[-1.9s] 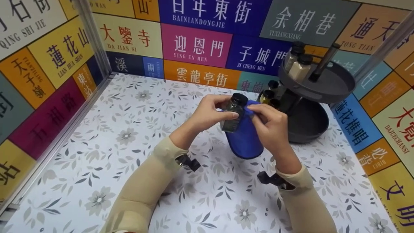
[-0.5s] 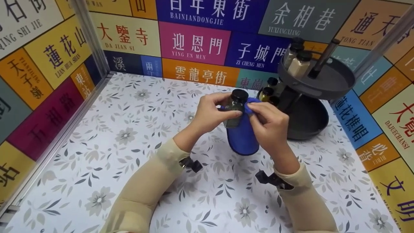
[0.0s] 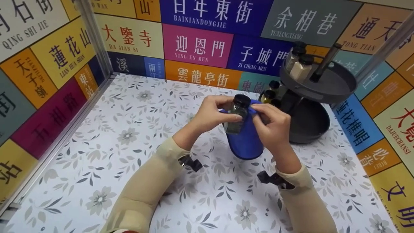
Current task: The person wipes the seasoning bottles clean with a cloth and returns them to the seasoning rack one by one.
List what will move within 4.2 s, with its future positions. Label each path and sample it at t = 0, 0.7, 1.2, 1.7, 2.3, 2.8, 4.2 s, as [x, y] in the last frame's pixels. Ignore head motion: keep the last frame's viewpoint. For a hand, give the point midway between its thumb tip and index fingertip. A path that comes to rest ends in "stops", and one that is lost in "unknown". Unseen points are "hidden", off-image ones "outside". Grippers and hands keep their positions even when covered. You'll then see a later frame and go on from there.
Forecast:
black-capped glass jar of green herbs: [237, 115] [239, 117] [238, 119] [239, 114] [238, 112] [237, 110] [229, 99]
blue cloth with black trim: [246, 135] [247, 135] [247, 137] [246, 136] [247, 134] [245, 133] [233, 141]
left hand: [246, 107] [248, 109] [247, 111] [248, 106] [247, 104] [245, 102] [235, 89]
right hand: [255, 107] [256, 107] [255, 107] [257, 107] [255, 106] [252, 106] [244, 115]

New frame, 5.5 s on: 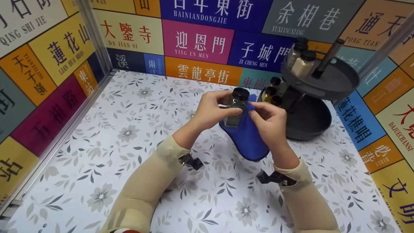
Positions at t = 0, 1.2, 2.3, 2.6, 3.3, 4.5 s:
black-capped glass jar of green herbs: [236, 108] [242, 114] [234, 102] [238, 108] [231, 99] [242, 113]
blue cloth with black trim: [246, 133] [239, 134] [233, 132] [242, 134] [231, 129] [246, 135]
left hand: [245, 100] [250, 106] [240, 93] [246, 100] [236, 88] [249, 103]
right hand: [253, 104] [258, 101] [248, 110] [254, 106] [247, 110] [258, 104]

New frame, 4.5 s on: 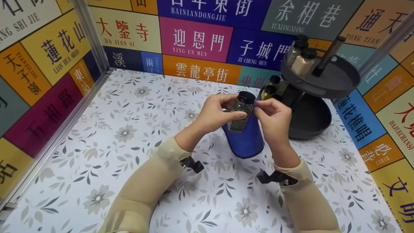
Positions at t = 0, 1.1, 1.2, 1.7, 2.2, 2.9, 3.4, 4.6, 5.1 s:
black-capped glass jar of green herbs: [241, 112] [228, 96] [227, 95] [219, 103] [215, 115] [212, 115] [212, 115] [238, 110] [229, 100]
blue cloth with black trim: [246, 135] [228, 131] [229, 131] [254, 125] [258, 123] [256, 124] [253, 125] [242, 129] [232, 129]
left hand: [249, 102] [233, 84] [232, 83] [224, 97] [219, 110] [220, 110] [220, 113] [245, 107] [237, 94]
right hand: [258, 103] [242, 110] [243, 110] [269, 98] [278, 95] [275, 95] [269, 97] [256, 98] [243, 107]

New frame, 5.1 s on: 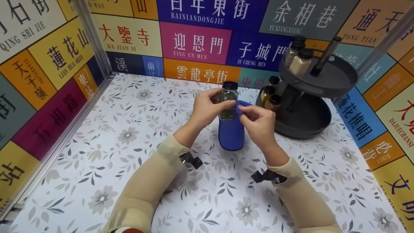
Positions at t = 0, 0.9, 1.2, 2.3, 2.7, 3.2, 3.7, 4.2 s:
black-capped glass jar of green herbs: [228, 101] [238, 106] [241, 111] [225, 91] [230, 97] [239, 111] [241, 112] [237, 109]
blue cloth with black trim: [232, 129] [246, 132] [250, 130] [231, 133] [237, 139] [250, 134] [255, 125] [241, 129]
left hand: [236, 95] [245, 99] [248, 108] [231, 85] [237, 92] [248, 108] [250, 106] [246, 102]
right hand: [242, 107] [253, 103] [259, 99] [242, 110] [244, 107] [257, 100] [262, 97] [254, 103]

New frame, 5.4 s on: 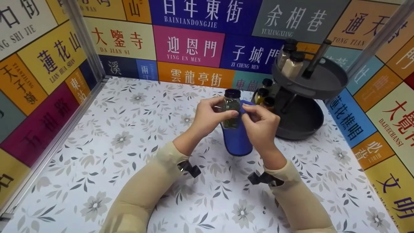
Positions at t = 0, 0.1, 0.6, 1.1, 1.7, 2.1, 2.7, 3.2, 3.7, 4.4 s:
black-capped glass jar of green herbs: [231, 109] [234, 112] [234, 110] [225, 99] [231, 107] [233, 115] [232, 111] [224, 102] [220, 103] [209, 120]
blue cloth with black trim: [238, 134] [242, 133] [234, 136] [227, 135] [237, 134] [241, 135] [237, 134] [226, 132] [243, 131] [251, 127]
left hand: [239, 104] [242, 109] [241, 104] [231, 93] [239, 101] [242, 112] [240, 107] [232, 95] [226, 99] [213, 116]
right hand: [246, 106] [250, 104] [247, 105] [240, 109] [246, 107] [251, 104] [249, 106] [238, 111] [255, 102] [265, 97]

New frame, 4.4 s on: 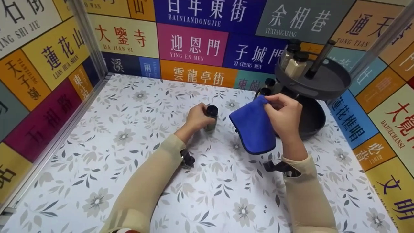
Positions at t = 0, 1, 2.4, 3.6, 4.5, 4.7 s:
black-capped glass jar of green herbs: [211, 118] [214, 119] [234, 113] stops
blue cloth with black trim: [254, 126] [253, 124] [237, 132] stops
left hand: [215, 115] [219, 118] [241, 108] stops
right hand: [268, 97] [267, 96] [250, 101] stops

